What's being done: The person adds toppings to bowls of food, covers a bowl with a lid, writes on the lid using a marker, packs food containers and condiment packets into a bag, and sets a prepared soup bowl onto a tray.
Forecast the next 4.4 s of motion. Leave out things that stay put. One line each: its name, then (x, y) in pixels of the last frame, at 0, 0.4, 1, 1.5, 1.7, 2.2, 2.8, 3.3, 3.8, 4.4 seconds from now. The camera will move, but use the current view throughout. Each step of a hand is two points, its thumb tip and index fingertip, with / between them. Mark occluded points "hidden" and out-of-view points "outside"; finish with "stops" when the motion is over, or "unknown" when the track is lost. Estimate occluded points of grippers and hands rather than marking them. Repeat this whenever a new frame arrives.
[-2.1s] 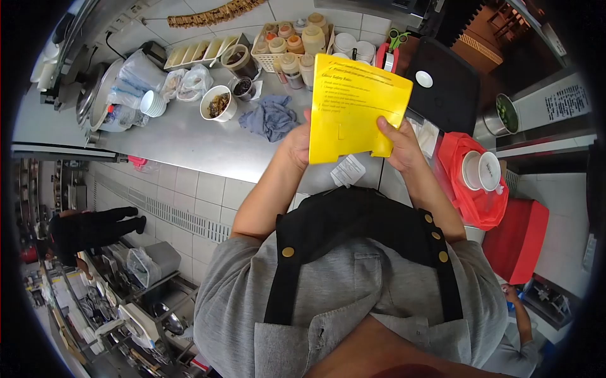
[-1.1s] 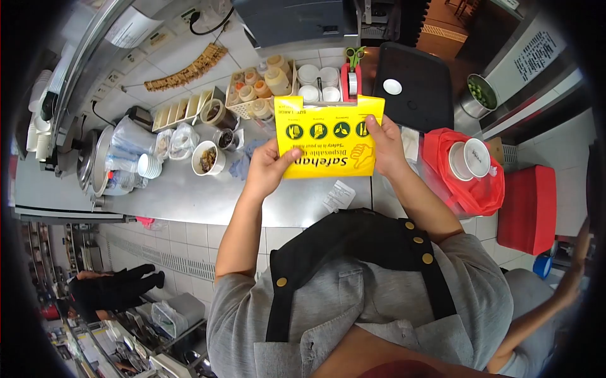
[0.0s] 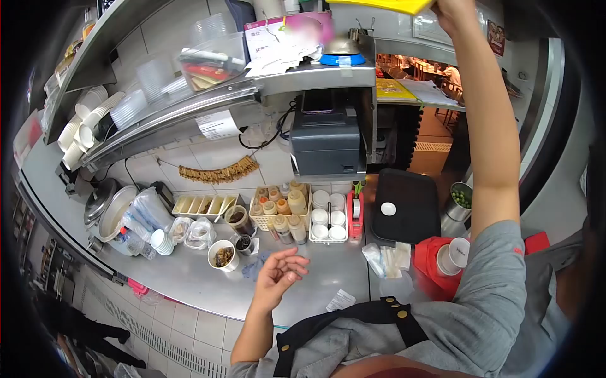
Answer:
yellow disposable glove box: (383, 4) outside (332, 15) (340, 30) (340, 30) (340, 30) (339, 18) (331, 23) hidden hidden
left hand: (294, 274)/(293, 250) (281, 288)/(282, 274) (292, 277)/(294, 266) (285, 285)/(286, 276) (288, 286)/(289, 278) (291, 288)/(293, 280) (298, 284)/(300, 278) (296, 291)/(298, 286) (221, 279)/(221, 282) (219, 266)/(218, 263)
right hand: outside outside outside (294, 12)/outside (295, 4)/outside (297, 3)/(312, 1) (338, 5)/(358, 6) outside/(342, 2) (373, 169)/(386, 138) (371, 240)/(367, 232)

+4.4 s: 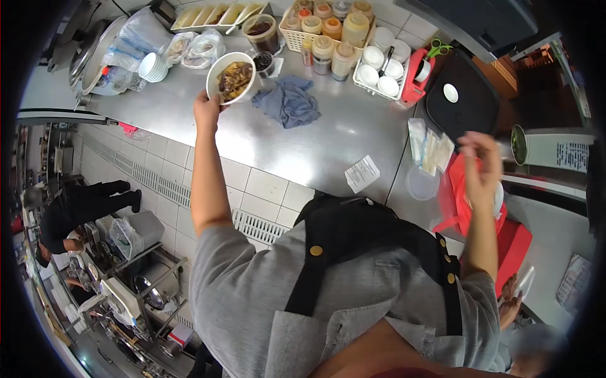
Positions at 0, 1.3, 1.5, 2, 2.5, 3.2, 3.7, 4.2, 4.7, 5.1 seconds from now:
white paper bowl of food: (233, 78) (361, 142) (365, 143) (366, 138) (366, 141) (366, 139) (363, 143) (355, 128) (356, 121) (350, 81)
blue cleaning cloth: (288, 102) (288, 102) (288, 102) (288, 102) (288, 102) (288, 102) (288, 102) (288, 102) (297, 117) (300, 112)
left hand: (220, 95)/(221, 90) (364, 119)/(361, 114) (363, 122)/(359, 117) (328, 114)/(326, 110) (349, 127)/(343, 123) (348, 135)/(341, 134) (342, 132)/(335, 131) (342, 149)/(336, 147) (317, 134)/(310, 124) (334, 102)/(328, 90)
right hand: (465, 148)/(468, 135) (370, 118)/(370, 116) (370, 118)/(369, 117) (383, 130)/(384, 127) (359, 116)/(356, 114) (370, 113)/(371, 112) (370, 124)/(374, 126) (373, 119)/(371, 121) (374, 120)/(368, 122) (380, 77)/(358, 82)

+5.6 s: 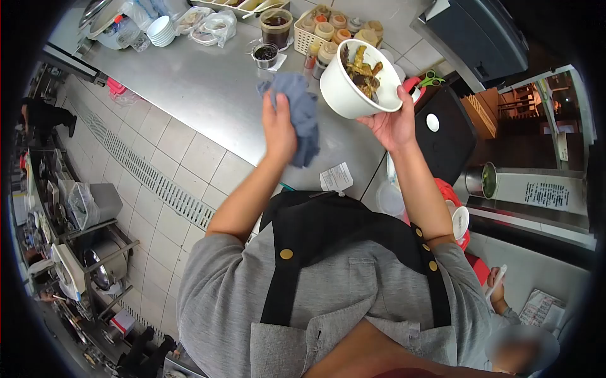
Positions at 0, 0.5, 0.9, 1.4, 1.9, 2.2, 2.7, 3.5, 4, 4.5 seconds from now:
white paper bowl of food: (363, 78) (355, 96) (350, 141) (423, 149) (416, 152) (366, 124) (250, 79) (221, 69) stops
blue cleaning cloth: (297, 113) (299, 101) (288, 124) (279, 110) (271, 150) (264, 108) (135, 117) (162, 71) stops
left hand: (289, 98)/(283, 90) (303, 89)/(311, 65) (337, 82)/(360, 81) (302, 94)/(288, 80) (281, 161)/(287, 164) (275, 114)/(284, 102) (131, 105)/(129, 99) outside outside outside
right hand: (399, 87)/(369, 77) (397, 91)/(370, 79) (391, 95)/(360, 90) (460, 141)/(436, 131) (447, 152)/(428, 144) (404, 121)/(384, 116) (277, 67)/(274, 73) (292, 108)/(304, 102) (313, 259)/(322, 262) (316, 239)/(323, 242)

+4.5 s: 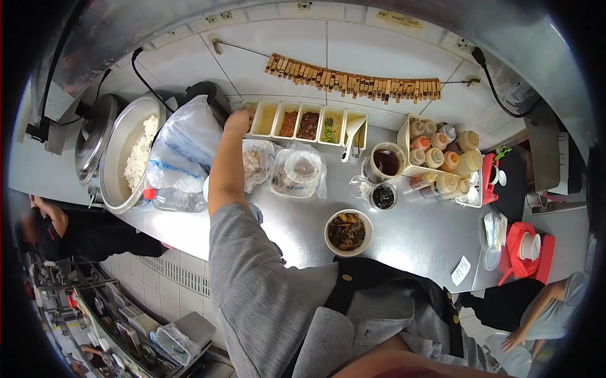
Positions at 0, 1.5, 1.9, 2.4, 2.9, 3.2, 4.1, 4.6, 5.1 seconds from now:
blue cleaning cloth: (262, 227) (262, 227) (262, 227) (262, 227) (262, 227) (262, 227) (262, 227) (267, 243) (265, 250)
left hand: (249, 122)/(254, 118) (248, 111)/(245, 110) (269, 127)/(269, 123) (353, 232)/(351, 230) (353, 237)/(356, 235) (354, 236)/(357, 233) (246, 260)/(234, 256) (263, 252)/(247, 242) (314, 256)/(309, 248)
right hand: (453, 313)/(456, 311) (451, 306)/(452, 305) (448, 319)/(447, 317) (443, 319)/(442, 319) (448, 320)/(446, 322) (448, 315)/(447, 317) (465, 224)/(469, 217) (453, 198)/(466, 178) (444, 202)/(458, 189)

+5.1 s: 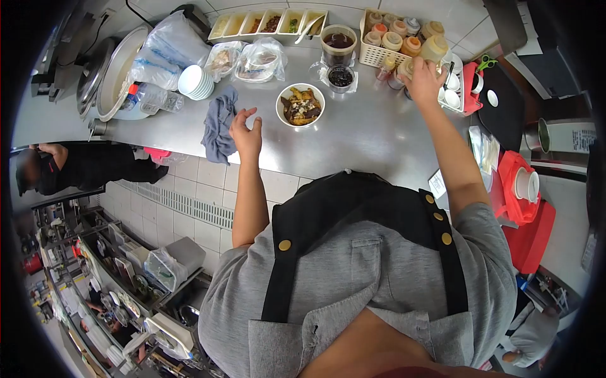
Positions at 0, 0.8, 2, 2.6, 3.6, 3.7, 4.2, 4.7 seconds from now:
white paper bowl of food: (300, 106) (300, 106) (344, 125) (409, 149) stops
blue cleaning cloth: (220, 128) (220, 128) (220, 128) (220, 128) (282, 146) (284, 136) (277, 135) (277, 135)
translucent seasoning bottle with tan cap: (402, 73) (287, 107) (329, 85) (407, 74) stops
left hand: (259, 119)/(253, 110) (277, 119)/(285, 92) (340, 105)/(337, 74) (367, 64)/(362, 45) (279, 159)/(278, 144) (280, 159)/(276, 129) (262, 94)/(228, 19) (248, 100)/(211, 27)
right hand: (403, 78)/(416, 63) (346, 124)/(355, 90) (361, 131)/(366, 129) (431, 176)/(431, 174) (432, 131)/(432, 127) (429, 129)/(429, 125) (448, 140)/(448, 134) (444, 133)/(444, 127)

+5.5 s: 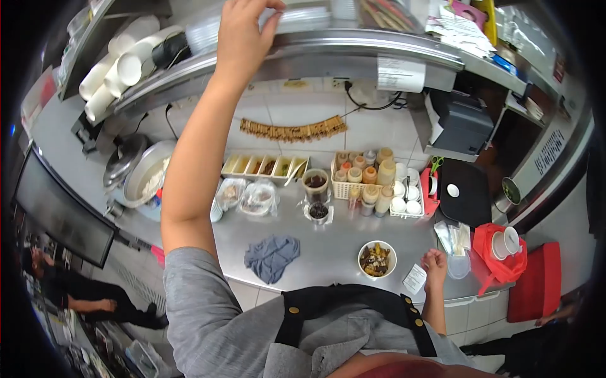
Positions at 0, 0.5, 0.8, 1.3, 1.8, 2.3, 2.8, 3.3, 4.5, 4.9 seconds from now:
white paper bowl of food: (377, 260) (377, 260) (377, 260) (377, 260) (377, 260) (377, 260) (381, 259) (379, 253) (421, 242) (421, 242)
clear round plastic lid: hidden hidden hidden (297, 257) (375, 222) (368, 254) (384, 255) (381, 251) (419, 242) (419, 242)
clear round plastic lid: hidden hidden hidden (309, 257) (297, 239) stops
left hand: (284, 18)/(278, 6) (293, 12)/(289, 8) (295, 48)/(290, 38) (307, 280)/(300, 278) (290, 255)/(288, 246) (364, 283)/(374, 238) (375, 280)/(397, 250) (386, 273)/(397, 244) (438, 191)/(431, 197) (445, 217)/(442, 222)
right hand: (429, 253)/(431, 251) (419, 257)/(420, 255) (384, 232)/(387, 228) (323, 254)/(323, 254) (394, 232)/(392, 229) (374, 264)/(374, 263) (394, 268)/(395, 263) (391, 264)/(393, 260) (440, 224)/(441, 217) (440, 202)/(437, 208)

